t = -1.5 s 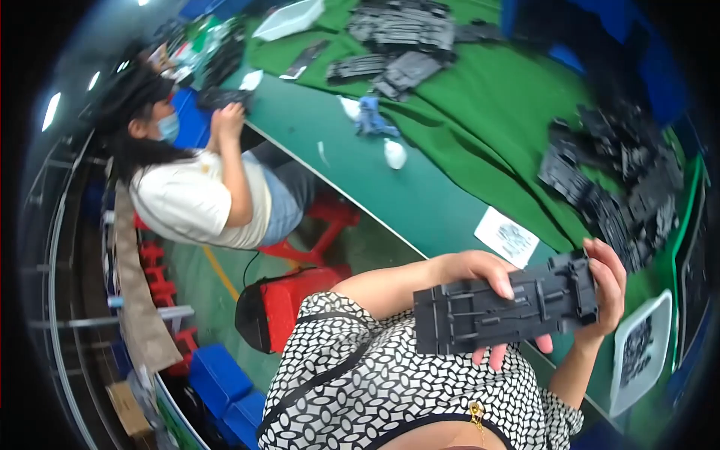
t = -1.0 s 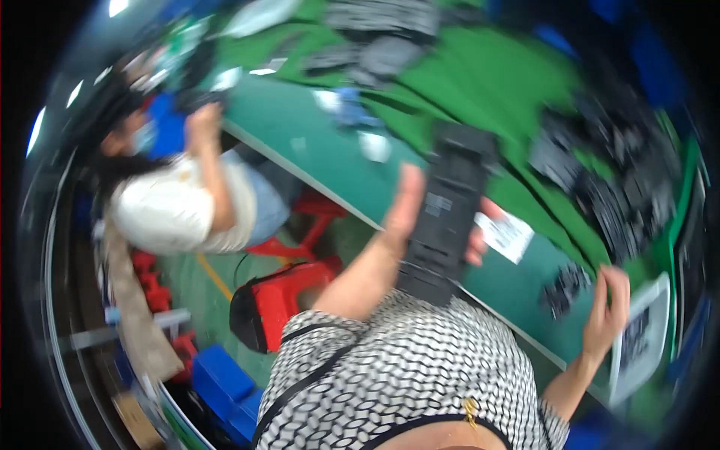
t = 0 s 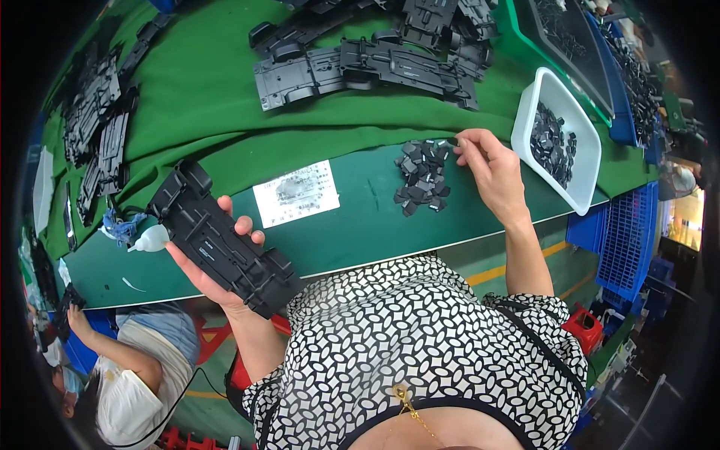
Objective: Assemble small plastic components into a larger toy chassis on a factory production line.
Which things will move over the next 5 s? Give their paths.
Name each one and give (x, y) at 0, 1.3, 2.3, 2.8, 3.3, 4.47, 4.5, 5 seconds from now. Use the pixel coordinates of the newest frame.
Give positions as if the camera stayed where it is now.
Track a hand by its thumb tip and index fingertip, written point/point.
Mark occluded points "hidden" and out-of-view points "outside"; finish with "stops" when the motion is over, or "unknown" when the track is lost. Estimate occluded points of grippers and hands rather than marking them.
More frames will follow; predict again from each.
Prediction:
small black plastic tab: (456, 143) (303, 182) (306, 179) (309, 181) (309, 182) (312, 181) (312, 183) (313, 186)
left hand: (170, 247)/(209, 193) (176, 244)/(219, 186) (176, 242)/(221, 185) (176, 243)/(223, 185) (176, 243)/(220, 185) (178, 237)/(228, 181) (178, 236)/(230, 182) (170, 240)/(223, 182)
right hand: (461, 146)/(460, 140) (318, 183)/(314, 177) (324, 180)/(318, 170) (327, 179)/(322, 172) (333, 177)/(317, 175) (322, 178)/(322, 175) (322, 180)/(322, 177) (324, 181)/(330, 184)

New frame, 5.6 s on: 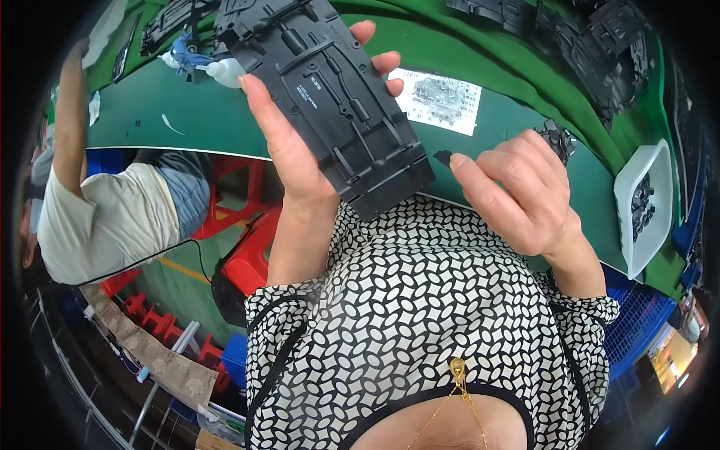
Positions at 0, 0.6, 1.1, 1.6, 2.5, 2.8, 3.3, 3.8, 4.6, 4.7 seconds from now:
black plastic toy car chassis: (331, 101) (330, 102) (335, 103) (320, 100) (329, 104) (328, 106) (333, 103) (331, 105) (346, 93) (346, 93)
small black plastic tab: (443, 157) (429, 166) (432, 166) (437, 158) (443, 169) hidden hidden hidden hidden hidden
small black plastic tab: hidden hidden hidden hidden hidden hidden (555, 138) (565, 134) (458, 85) (456, 85)
left hand: (231, 87)/(357, 31) (221, 95)/(327, 15) (226, 94)/(350, 21) (195, 148)/(322, 19) (197, 131)/(330, 18) (248, 86)/(317, 28) (266, 80)/(331, 38) (265, 85)/(324, 40) (269, 77)/(347, 32) (268, 78)/(344, 30)
right hand: (473, 183)/(467, 161) (457, 191)/(452, 174) (462, 193)/(456, 177) (473, 175)/(479, 159) (452, 181)/(443, 188) (564, 148)/(564, 142) (563, 141)/(566, 139) (574, 135)/(570, 128) (487, 105)/(475, 88) (484, 105)/(473, 89)

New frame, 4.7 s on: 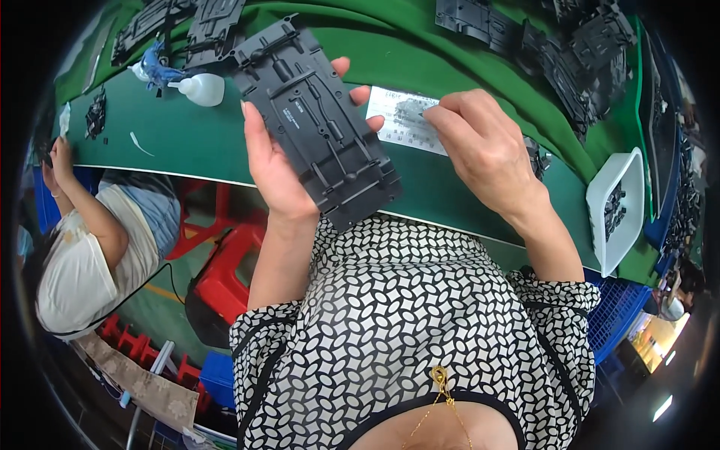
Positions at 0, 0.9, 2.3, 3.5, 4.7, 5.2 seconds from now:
black plastic toy car chassis: (316, 124) (321, 124) (314, 121) (369, 102) (390, 113) (387, 112)
small black plastic tab: (423, 114) (424, 114) (453, 120) (391, 200) (391, 206) (385, 200)
left hand: (239, 108)/(317, 58) (241, 106)/(323, 59) (236, 105)/(319, 57) (276, 46)/(383, 34) (326, 35)/(395, 26) (320, 41)/(392, 26)
right hand: (449, 131)/(439, 118) (441, 122)/(443, 113) (467, 120)/(467, 123) (415, 200)/(403, 200) (425, 222)/(411, 205) (422, 219)/(406, 201)

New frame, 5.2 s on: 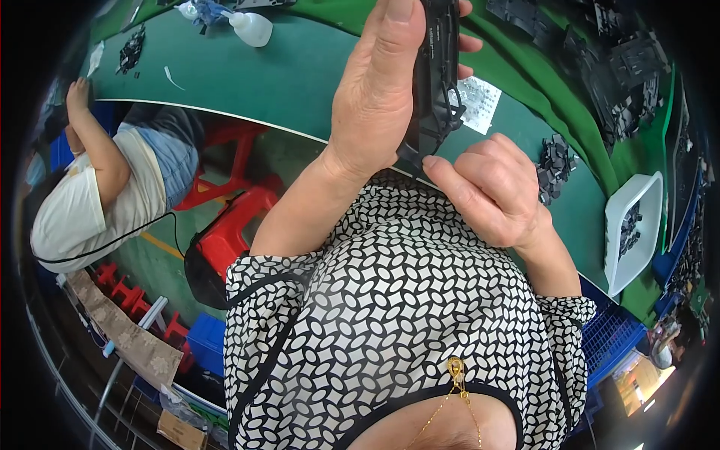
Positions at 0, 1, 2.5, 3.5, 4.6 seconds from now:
black plastic toy car chassis: (434, 70) (435, 59) (387, 31) outside outside
small black plastic tab: hidden hidden (511, 141) (546, 108) hidden
small black plastic tab: (416, 161) (425, 161) (459, 187) (479, 148) hidden
left hand: outside (465, 20)/outside (289, 11)/outside outside unknown
right hand: (450, 188)/(438, 163) (436, 158)/(424, 180) (497, 142)/(482, 154) (459, 151)/(449, 158) (576, 150)/(591, 141)

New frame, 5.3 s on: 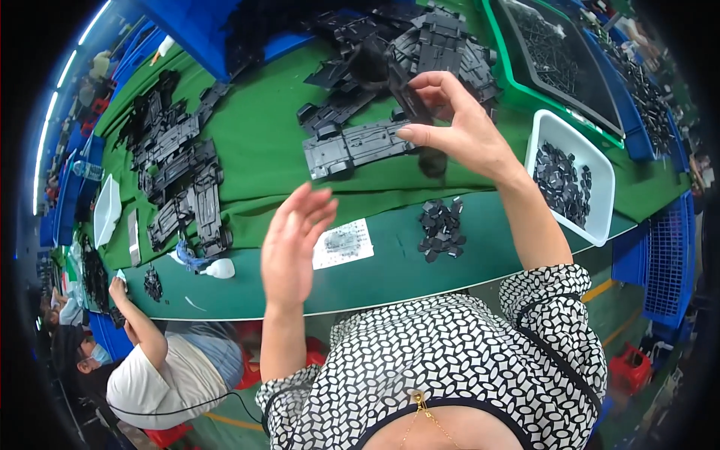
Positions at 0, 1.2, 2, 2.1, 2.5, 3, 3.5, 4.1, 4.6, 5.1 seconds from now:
black plastic toy car chassis: (407, 99) (298, 249) (290, 254) (290, 256) (281, 262) (296, 252) (296, 247) (303, 244) (294, 244) (290, 256)
small black plastic tab: hidden (464, 208) (454, 200) (451, 195) (461, 203) (460, 227) (457, 226) (458, 209) (466, 172) (461, 182)
left hand: (287, 214)/(301, 182) (255, 254)/(297, 217) (252, 261)/(290, 224) (250, 262)/(289, 226) (245, 264)/(280, 229) (258, 253)/(291, 218) (261, 247)/(292, 212) (270, 243)/(302, 210) (254, 245)/(300, 211) (249, 265)/(286, 223)
right hand: (402, 138)/(412, 90) (470, 210)/(470, 202) (461, 195)/(455, 187) (460, 195)/(452, 184) (470, 201)/(462, 195) (464, 218)/(462, 220) (460, 222)/(457, 219) (462, 207)/(461, 202) (472, 174)/(471, 167) (468, 181)/(463, 178)

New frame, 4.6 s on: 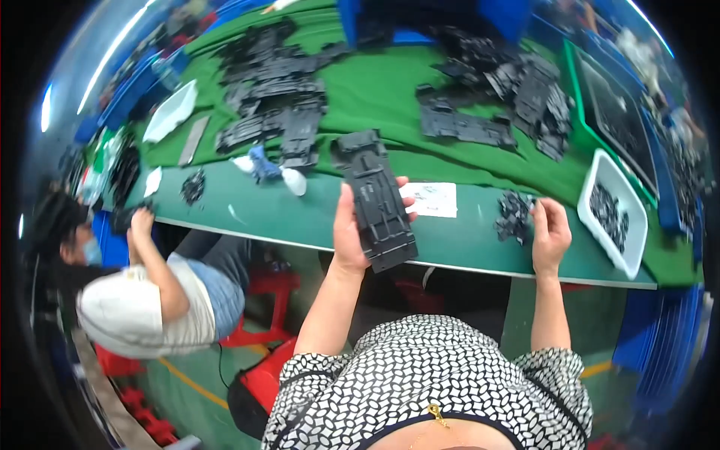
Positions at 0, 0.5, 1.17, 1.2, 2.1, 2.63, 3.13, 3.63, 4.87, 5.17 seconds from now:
black plastic toy car chassis: (375, 200) (366, 208) (361, 187) (362, 188) (362, 185) (365, 198) (364, 204) (364, 205) (364, 204) hidden
small black plastic tab: (533, 205) (531, 207) (484, 202) (481, 202) (452, 202) (453, 198) (434, 197) stops
left hand: (338, 184)/(392, 175) (324, 199)/(375, 178) (315, 177)/(365, 150) (316, 177)/(366, 151) (314, 174)/(371, 150) (316, 188)/(372, 162) (317, 198)/(374, 172) stops
right hand: (537, 208)/(538, 202) (537, 208)/(533, 205) (495, 200)/(492, 204) (492, 200)/(490, 204) (471, 196)/(457, 197) (462, 201)/(461, 192) (444, 198)/(444, 193) (449, 202)/(446, 199) (446, 201)/(444, 196) (451, 200)/(448, 198)

